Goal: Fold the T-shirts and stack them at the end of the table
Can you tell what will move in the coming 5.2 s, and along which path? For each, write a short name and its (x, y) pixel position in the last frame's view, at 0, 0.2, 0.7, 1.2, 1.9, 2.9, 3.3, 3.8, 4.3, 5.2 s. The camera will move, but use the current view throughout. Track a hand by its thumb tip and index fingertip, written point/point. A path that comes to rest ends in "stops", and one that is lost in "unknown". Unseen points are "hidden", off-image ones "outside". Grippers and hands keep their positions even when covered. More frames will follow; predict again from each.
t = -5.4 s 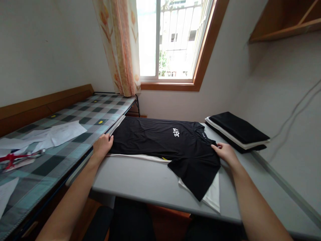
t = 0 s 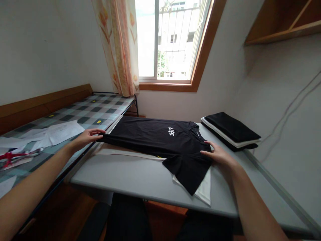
left hand: (104, 137)/(105, 133) (104, 136)/(105, 133) (105, 141)/(104, 140) (109, 145)/(110, 144) (154, 156)/(158, 156) (112, 151)/(116, 150) (112, 149)/(110, 150) (111, 149)/(111, 151) (106, 140)/(107, 140) (139, 152)/(139, 151)
right hand: (199, 152)/(201, 143) (202, 160)/(202, 150) (207, 165)/(204, 160) (209, 163)/(205, 161) (209, 162)/(205, 159) (210, 159)/(204, 158) (203, 157)/(203, 160) (203, 159)/(201, 161) (206, 154)/(205, 156) (190, 152)/(189, 153)

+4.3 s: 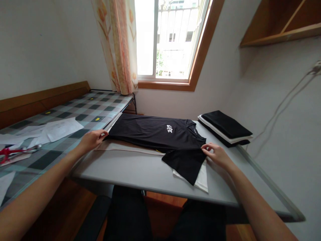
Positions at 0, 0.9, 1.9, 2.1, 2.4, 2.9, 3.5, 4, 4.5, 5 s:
left hand: (107, 136)/(107, 136) (139, 147)/(139, 147) (154, 151)/(155, 150) (155, 151)/(155, 151) (155, 152)/(155, 153) (138, 149)/(141, 150) (120, 146)/(123, 147) (120, 146)/(120, 147) (111, 150)/(114, 150) (103, 148)/(107, 148)
right hand: (202, 149)/(201, 151) (187, 147)/(187, 148) (186, 144)/(186, 147) (187, 144)/(187, 147) (189, 143)/(188, 146) (190, 145)/(189, 147) (190, 145)/(190, 148) (191, 145)/(190, 148) (191, 145)/(190, 148) (194, 144)/(193, 146)

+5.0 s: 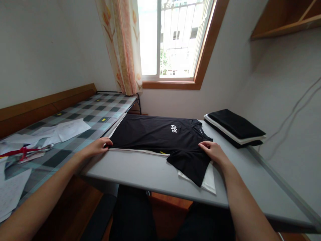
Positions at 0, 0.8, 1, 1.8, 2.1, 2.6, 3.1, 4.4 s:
left hand: (109, 148)/(112, 148) (110, 145)/(111, 144) (109, 143)/(111, 142) (107, 148)/(110, 147) (112, 147)/(114, 144) (163, 157)/(174, 155) (174, 143)/(173, 145) (171, 148)/(172, 140)
right hand: (199, 144)/(199, 147) (214, 157)/(208, 153) (213, 156)/(207, 153) (214, 153)/(210, 151) (213, 156)/(208, 149) (209, 160)/(200, 155) unknown

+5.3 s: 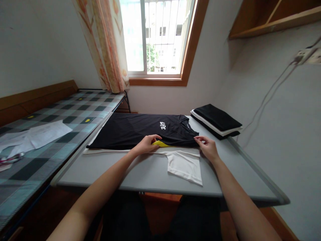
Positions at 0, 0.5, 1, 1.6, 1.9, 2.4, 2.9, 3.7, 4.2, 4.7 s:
left hand: (159, 146)/(162, 140) (158, 137)/(158, 136) (157, 144)/(162, 142) (161, 150)/(165, 145) (163, 150)/(165, 147) (161, 146)/(162, 147) (136, 150)/(138, 151) (123, 149)/(125, 150) (124, 151)/(127, 152) (119, 148)/(123, 147)
right hand: (195, 138)/(194, 139) (193, 137)/(192, 138) (191, 141)/(190, 140) (193, 142)/(191, 140) (193, 142)/(192, 143) (194, 141)/(193, 143) (187, 141)/(187, 141) (157, 150)/(158, 152) (158, 153)/(158, 154) (157, 150)/(156, 151)

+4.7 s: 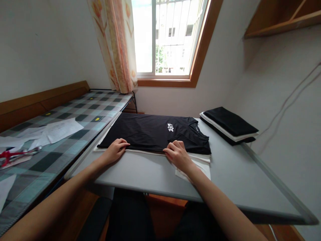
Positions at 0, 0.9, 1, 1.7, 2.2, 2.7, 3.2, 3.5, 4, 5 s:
left hand: (127, 147)/(131, 147) (119, 153)/(122, 154) (119, 152)/(122, 152) (113, 149)/(116, 149) (107, 148)/(109, 148) (100, 150)/(103, 150) (92, 143)/(93, 146) (97, 152)/(99, 153) (91, 153)/(94, 155) (114, 128)/(114, 125)

